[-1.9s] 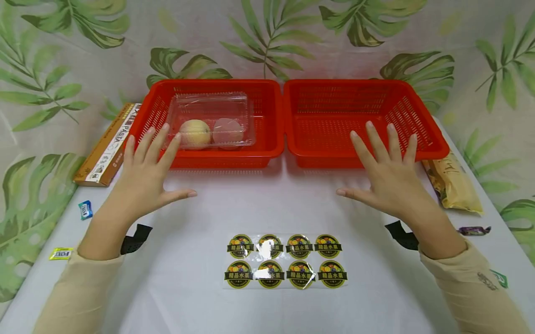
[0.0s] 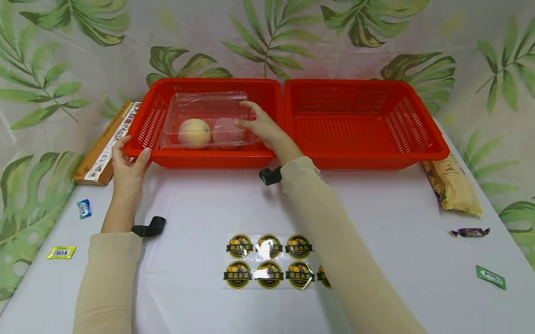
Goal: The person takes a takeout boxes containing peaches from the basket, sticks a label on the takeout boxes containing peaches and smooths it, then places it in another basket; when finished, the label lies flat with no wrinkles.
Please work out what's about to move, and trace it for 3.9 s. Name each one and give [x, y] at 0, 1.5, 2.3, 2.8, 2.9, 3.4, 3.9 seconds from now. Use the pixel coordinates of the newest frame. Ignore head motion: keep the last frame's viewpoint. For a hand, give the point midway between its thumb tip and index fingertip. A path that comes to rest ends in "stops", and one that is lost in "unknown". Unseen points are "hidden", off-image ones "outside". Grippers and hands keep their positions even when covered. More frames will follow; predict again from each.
clear plastic takeout box with two peaches: [209, 121] [259, 107] [295, 208] [287, 199] stops
left hand: [145, 141] [145, 141] [145, 142] [145, 142] [145, 141] [140, 146] [209, 226]
right hand: [242, 113] [326, 119] [351, 208] [337, 200] [336, 198] [346, 194] [342, 238]

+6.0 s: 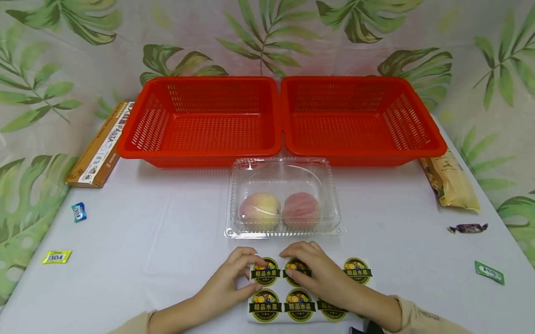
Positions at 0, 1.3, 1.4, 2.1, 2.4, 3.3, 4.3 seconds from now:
sheet of round fruit labels: [313, 288] [318, 248] [318, 248] [313, 245] [313, 249] [312, 248] [295, 277]
round black and gold fruit label: [265, 271] [270, 235] [269, 235] [270, 238] [270, 240] [266, 239] [295, 192]
left hand: [268, 274] [271, 237] [271, 237] [271, 239] [270, 241] [270, 240] [252, 260]
right hand: [286, 263] [281, 226] [281, 226] [281, 231] [281, 232] [279, 238] [308, 189]

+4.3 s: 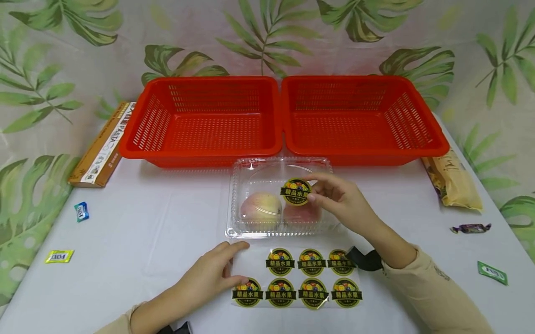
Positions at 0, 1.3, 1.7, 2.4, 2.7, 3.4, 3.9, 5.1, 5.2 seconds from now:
round black and gold fruit label: [296, 192] [283, 184] [282, 185] [283, 186] [283, 187] [282, 188] [282, 187] [283, 189] [282, 191]
left hand: [253, 260] [276, 180] [274, 180] [276, 180] [276, 184] [279, 185] [276, 187] [245, 199] [245, 202]
right hand: [309, 189] [292, 183] [291, 181] [291, 182] [291, 183] [291, 184] [294, 185] [425, 142] [426, 143]

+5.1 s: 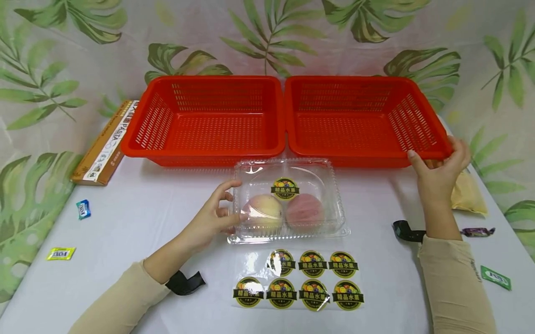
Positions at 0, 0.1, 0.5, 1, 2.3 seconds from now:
clear plastic takeout box with two peaches: [287, 199] [285, 202] [307, 178] [349, 89] [361, 124]
round black and gold fruit label: [285, 189] [284, 192] [306, 172] [353, 78] [361, 116]
left hand: [247, 199] [247, 203] [253, 184] [305, 89] [331, 118]

